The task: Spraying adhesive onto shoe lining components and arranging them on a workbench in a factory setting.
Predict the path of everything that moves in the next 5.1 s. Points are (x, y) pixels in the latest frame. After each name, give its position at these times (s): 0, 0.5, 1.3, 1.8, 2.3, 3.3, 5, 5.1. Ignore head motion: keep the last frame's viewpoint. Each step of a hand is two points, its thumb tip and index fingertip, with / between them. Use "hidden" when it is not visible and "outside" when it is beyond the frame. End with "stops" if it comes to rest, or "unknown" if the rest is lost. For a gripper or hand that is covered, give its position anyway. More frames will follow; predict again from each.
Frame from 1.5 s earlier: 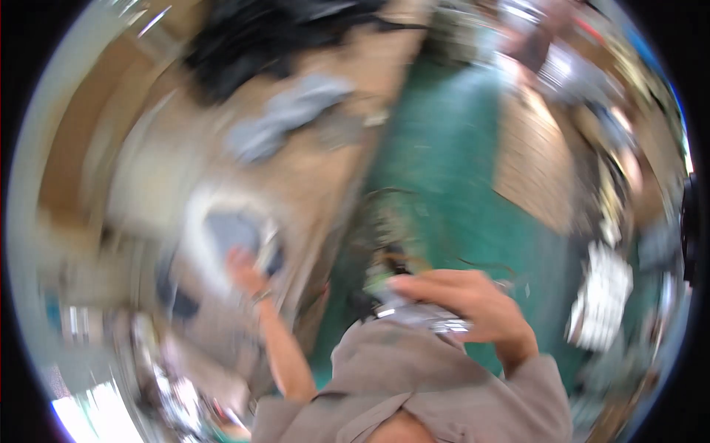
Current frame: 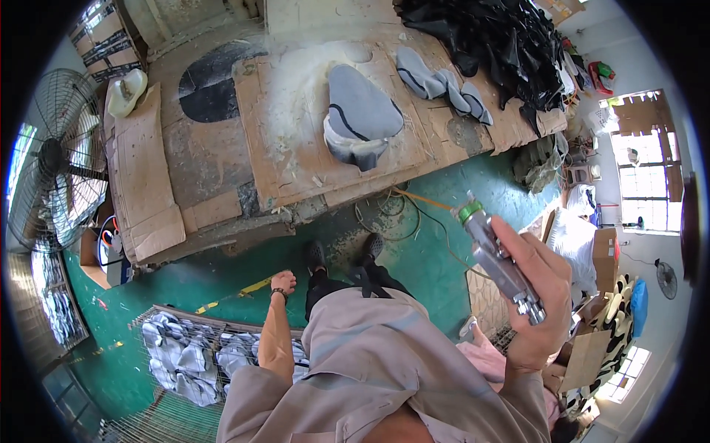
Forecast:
metal spray gun: (499, 261) (486, 319) (549, 265) (554, 228) (560, 188) (557, 186) (569, 213) (569, 214)
left hand: (291, 272)/(292, 271) (295, 274)/(297, 274) (324, 112)/(315, 103) (336, 126)/(328, 111) (340, 129)/(331, 113) (298, 181)/(292, 173) (342, 122)/(336, 113) (343, 119)/(337, 111)
right hand: (500, 278)/(500, 218) (490, 334)/(489, 279) (552, 286)/(547, 243) (555, 241)/(551, 204) (570, 201)/(551, 173) (556, 201)/(552, 163) (584, 228)/(560, 196) (583, 229)/(559, 198)

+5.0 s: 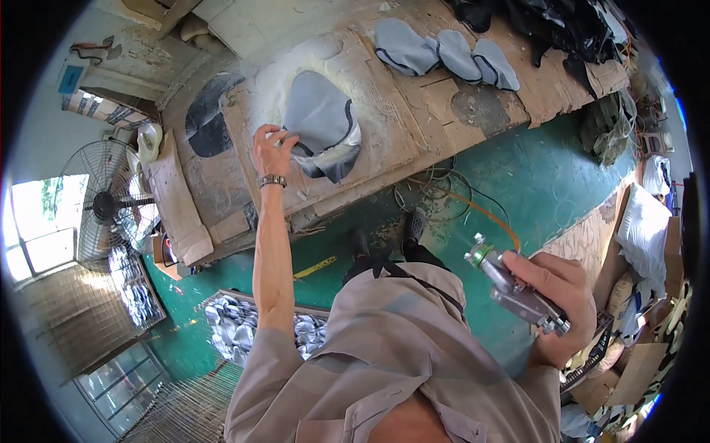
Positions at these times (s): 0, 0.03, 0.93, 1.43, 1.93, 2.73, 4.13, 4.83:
metal spray gun: (517, 288) (517, 290) (541, 294) (542, 279) (522, 261) (289, 346) (468, 315) (521, 262)
gray fabric lining with black trim: (317, 112) (318, 111) (457, 77) (457, 107) stops
left hand: (295, 142)/(288, 136) (295, 139)/(288, 133) (449, 104)/(443, 87) (449, 140)/(428, 114) (430, 192)/(432, 183) (320, 258)/(319, 253) (297, 144)/(292, 129) (295, 146)/(289, 130)
right hand: (530, 332)/(520, 246) (528, 333)/(518, 246) (533, 313)/(551, 266) (538, 302)/(548, 247) (522, 296)/(523, 222) (301, 364)/(274, 309) (471, 327)/(463, 275) (522, 294)/(519, 227)

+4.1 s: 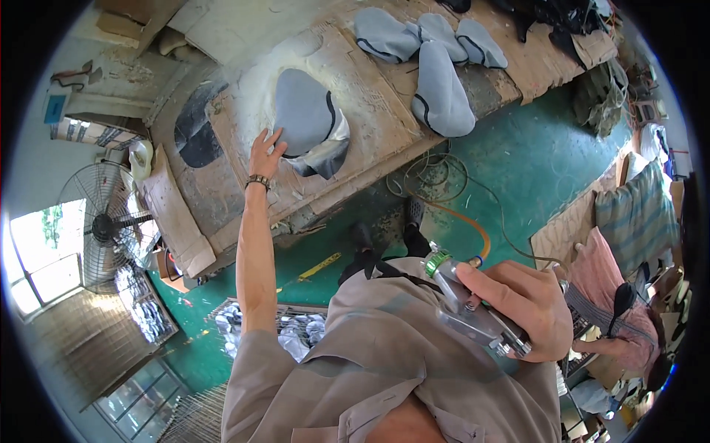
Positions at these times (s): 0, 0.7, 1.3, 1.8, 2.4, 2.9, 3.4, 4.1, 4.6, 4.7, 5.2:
metal spray gun: (475, 307) (526, 245) (527, 193) (464, 206) (449, 206) (480, 262) (494, 242) (534, 252) (548, 252) (537, 269) (541, 263)
gray fabric lining with black trim: (303, 112) (303, 112) (303, 112) (303, 112) (303, 112) (303, 112) (303, 112) (303, 112) (302, 111) (300, 110) (310, 84)
left hand: (286, 144)/(280, 129) (284, 146)/(277, 131) (285, 146)/(278, 132) (260, 154)/(243, 145) (293, 237)/(290, 230) (301, 227)/(299, 221) (299, 219)/(296, 212) (294, 150)/(281, 138) (277, 142)/(268, 135) (278, 143)/(269, 134) (279, 85)/(271, 70)
right hand: (479, 318)/(465, 266) (530, 279)/(521, 209) (537, 223)/(520, 154) (479, 249)/(455, 156) (454, 233)/(436, 160) (501, 277)/(488, 210) (502, 266)/(491, 197) (530, 282)/(523, 208) (545, 272)/(550, 205) (539, 292)/(533, 227) (543, 286)/(546, 229)

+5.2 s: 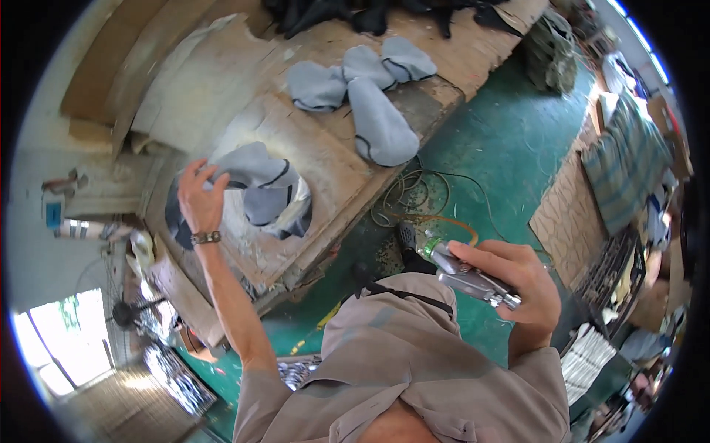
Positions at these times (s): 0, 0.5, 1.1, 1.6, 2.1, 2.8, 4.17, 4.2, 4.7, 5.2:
metal spray gun: (470, 275) (505, 278) (524, 261) (444, 284) (349, 307) (233, 367) (386, 378) (387, 374) (423, 300) (441, 244)
gray fabric lining with black trim: (251, 167) (400, 61) (412, 104) (407, 112) stops
left hand: (226, 177)/(216, 166) (370, 52)/(362, 37) (417, 126)/(404, 108) (365, 212)/(364, 206) (344, 325)/(347, 325) (325, 305)/(326, 302) (253, 230)/(246, 224) (253, 222)/(244, 216) (258, 214)/(250, 203) (258, 217)/(249, 206)
right hand: (485, 294)/(460, 242) (501, 295)/(505, 251) (522, 279)/(527, 234) (461, 300)/(421, 251) (380, 321)/(317, 274) (254, 381)/(203, 340) (410, 387)/(364, 350) (414, 384)/(367, 347) (442, 320)/(403, 269) (455, 278)/(431, 210)

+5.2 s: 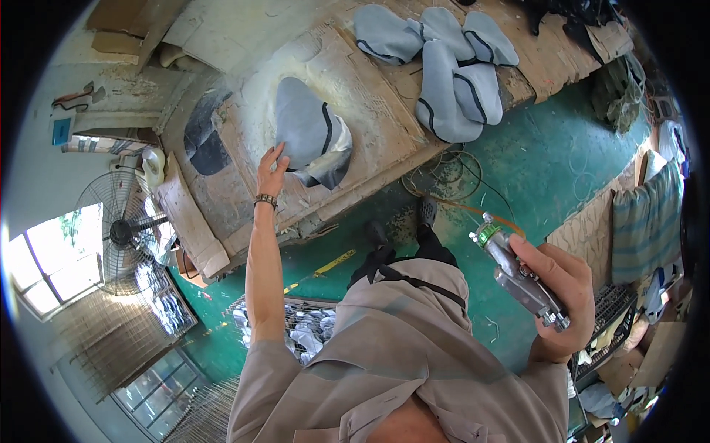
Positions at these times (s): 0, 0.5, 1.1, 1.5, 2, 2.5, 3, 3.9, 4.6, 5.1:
metal spray gun: (519, 277) (502, 239) (376, 303) (356, 256) (425, 303) (457, 324) (515, 300) (526, 268) (489, 241) (337, 246)
gray fabric lining with black trim: (302, 122) (302, 122) (302, 122) (302, 122) (302, 122) (302, 122) (302, 122) (368, 47) (401, 90) (401, 90)
left hand: (289, 156)/(282, 142) (294, 155)/(286, 142) (260, 207)/(265, 195) (292, 250)/(303, 244) (291, 230)/(297, 223) (274, 186)/(266, 178) (291, 163)/(284, 158) (309, 68)/(303, 59) (382, 174)/(376, 160) (336, 297)/(336, 295)
right hand: (521, 317)/(521, 235) (504, 265)/(492, 182) (408, 335)/(342, 255) (368, 274)/(335, 209) (439, 326)/(406, 271) (470, 337)/(433, 293) (524, 326)/(517, 251) (523, 282)/(528, 236) (487, 257)/(477, 212) (349, 263)/(329, 231)

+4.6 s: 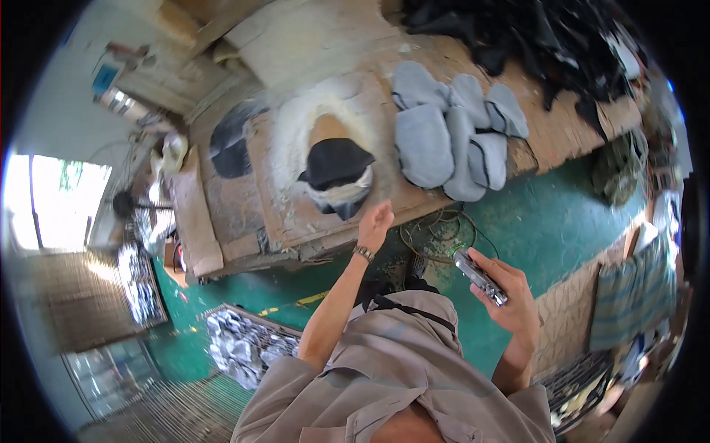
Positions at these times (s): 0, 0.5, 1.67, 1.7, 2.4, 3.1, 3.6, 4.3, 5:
metal spray gun: (479, 278) (341, 269) hidden hidden hidden hidden hidden hidden hidden
left hand: (391, 216)/(388, 203) (318, 326)/(318, 324) (313, 340)/(315, 337) (312, 339)/(313, 335) (260, 358)/(261, 356) (241, 351)/(244, 350) (182, 326)/(186, 325) (183, 278)/(188, 278) (188, 271)/(194, 269)
right hand: (476, 292)/(474, 252) (349, 287)/(336, 255) (204, 230)/(196, 229) (201, 236)/(192, 237) (210, 244)/(207, 238) (210, 263)/(206, 244) (205, 271)/(205, 253) (190, 338)/(196, 340) (183, 344)/(188, 347)

